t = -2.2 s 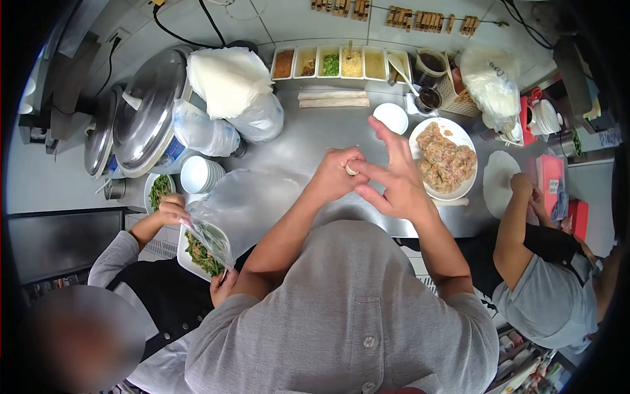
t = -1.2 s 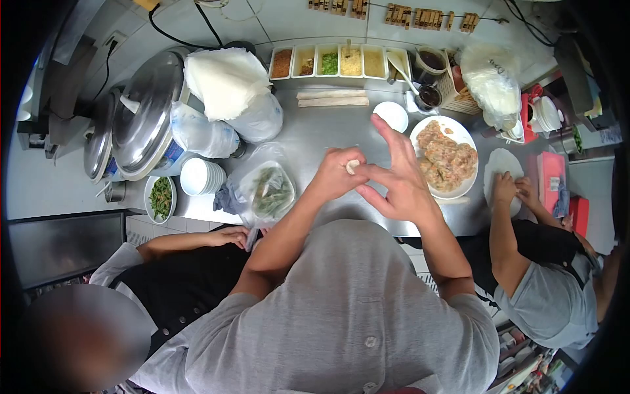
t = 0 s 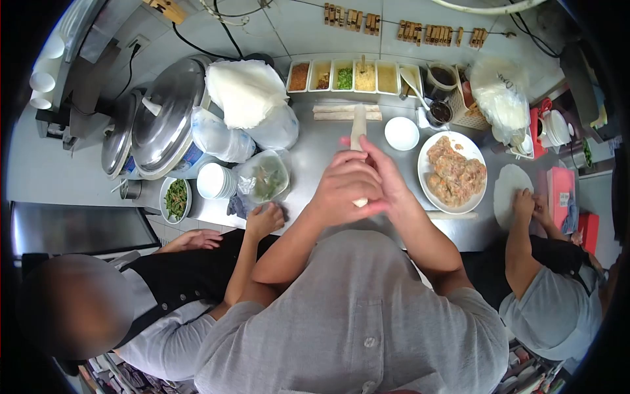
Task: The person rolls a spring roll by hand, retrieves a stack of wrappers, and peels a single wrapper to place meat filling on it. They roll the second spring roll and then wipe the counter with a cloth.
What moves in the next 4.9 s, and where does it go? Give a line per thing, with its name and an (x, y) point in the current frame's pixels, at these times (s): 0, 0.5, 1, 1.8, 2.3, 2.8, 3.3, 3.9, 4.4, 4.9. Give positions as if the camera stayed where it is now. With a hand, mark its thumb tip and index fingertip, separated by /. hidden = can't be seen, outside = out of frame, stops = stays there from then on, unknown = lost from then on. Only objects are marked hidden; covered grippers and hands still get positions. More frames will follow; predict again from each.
spring roll: (358, 143) (327, 153) (333, 182) (354, 196) (353, 214) (348, 212) (346, 201) (343, 183) (336, 186) (339, 190)
left hand: (386, 206)/(372, 196) (343, 159)/(340, 153) (352, 185)/(337, 182) (374, 204)/(361, 196) (363, 240)/(356, 224) (351, 246)/(345, 229) (363, 221)/(353, 208) (365, 189)/(348, 188) stops
right hand: (366, 134)/(343, 140) (325, 188)/(328, 166) (353, 202)/(344, 187) (368, 210)/(366, 194) (364, 223)/(349, 202) (366, 225)/(363, 209) (351, 220)/(347, 202) (351, 210)/(351, 192) (346, 208)/(341, 192) (346, 201)/(343, 191)

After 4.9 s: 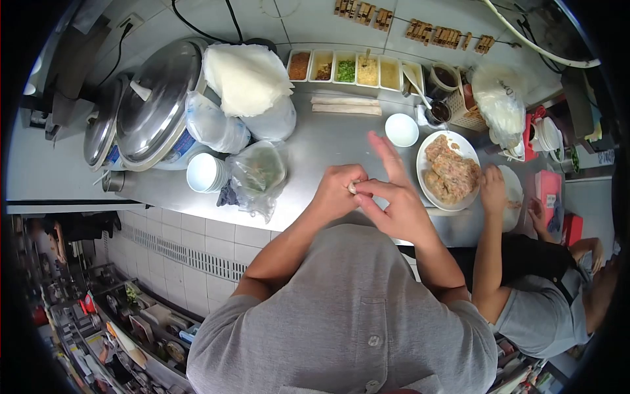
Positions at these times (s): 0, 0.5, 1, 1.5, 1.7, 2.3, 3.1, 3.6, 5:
spring roll: (352, 187) (353, 182) (352, 184) (354, 186) (353, 185) (354, 190) (360, 194) (360, 198) (341, 143)
left hand: (373, 188)/(360, 186) (372, 178)/(358, 180) (373, 180)/(358, 183) (373, 188)/(359, 187) (373, 188)/(358, 188) (372, 196)/(364, 190) (376, 203)/(363, 196) (373, 202)/(361, 199) (326, 136)/(323, 134)
right hand: (361, 198)/(359, 189) (367, 185)/(370, 175) (362, 198)/(360, 180) (367, 199)/(365, 184) (364, 208)/(363, 191) (362, 206)/(364, 189) (370, 209)/(369, 197) (371, 217)/(372, 204) (358, 157)/(357, 146)

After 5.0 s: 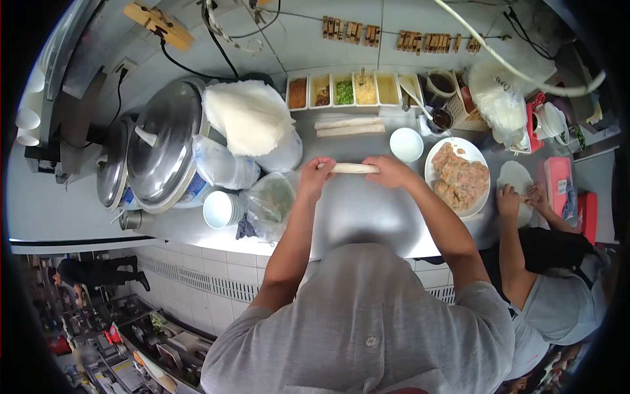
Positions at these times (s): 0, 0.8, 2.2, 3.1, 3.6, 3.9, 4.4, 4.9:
spring roll: (348, 168) (350, 139) stops
blue-grey cloth: (245, 229) (245, 229) (248, 228) (264, 265) (311, 249) (384, 182) (332, 248) (336, 206)
left hand: (333, 162)/(330, 160) (332, 145)/(322, 136) (251, 239)/(243, 233) (235, 234)/(264, 215) (289, 240)/(328, 235) (264, 261)/(291, 253) (276, 267)/(283, 261) (255, 276)/(262, 269)
right hand: (367, 180)/(364, 168) (367, 154)/(368, 146) (317, 241)/(316, 237) (261, 271)/(259, 248) (319, 252)/(313, 241) (375, 182)/(379, 171) (329, 260)/(321, 253) (340, 207)/(336, 196)

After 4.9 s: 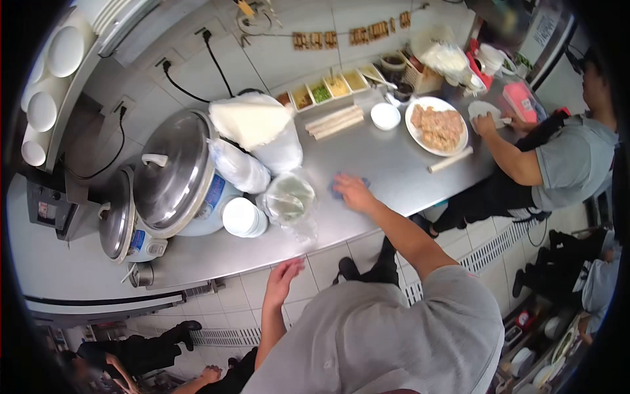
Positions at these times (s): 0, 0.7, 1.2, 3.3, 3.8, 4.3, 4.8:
blue-grey cloth: (346, 187) (344, 231) (266, 241) hidden hidden (269, 241) (269, 241)
round spring roll wrapper: (250, 120) (250, 120) (250, 120) hidden hidden (256, 102) (379, 176)
left hand: (294, 266)/(298, 260) (297, 281)/(301, 276) (260, 242)/(257, 242) (263, 58)/(257, 50) (319, 49)/(316, 40) (238, 59)/(237, 46) (366, 131)/(366, 108)
right hand: (350, 186)/(343, 179) (346, 239)/(343, 238) (353, 248)/(348, 238) (412, 295)/(409, 298) (402, 304)/(399, 306) (417, 290)/(415, 290) (421, 187)/(417, 149)

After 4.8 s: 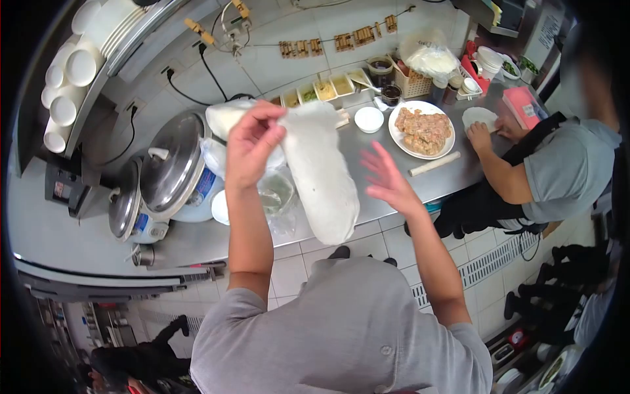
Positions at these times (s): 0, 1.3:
round spring roll wrapper: (320, 172) (348, 174)
left hand: (284, 132)/(282, 113) (321, 195)/(324, 189)
right hand: (364, 185)/(368, 149) (370, 184)/(368, 183)

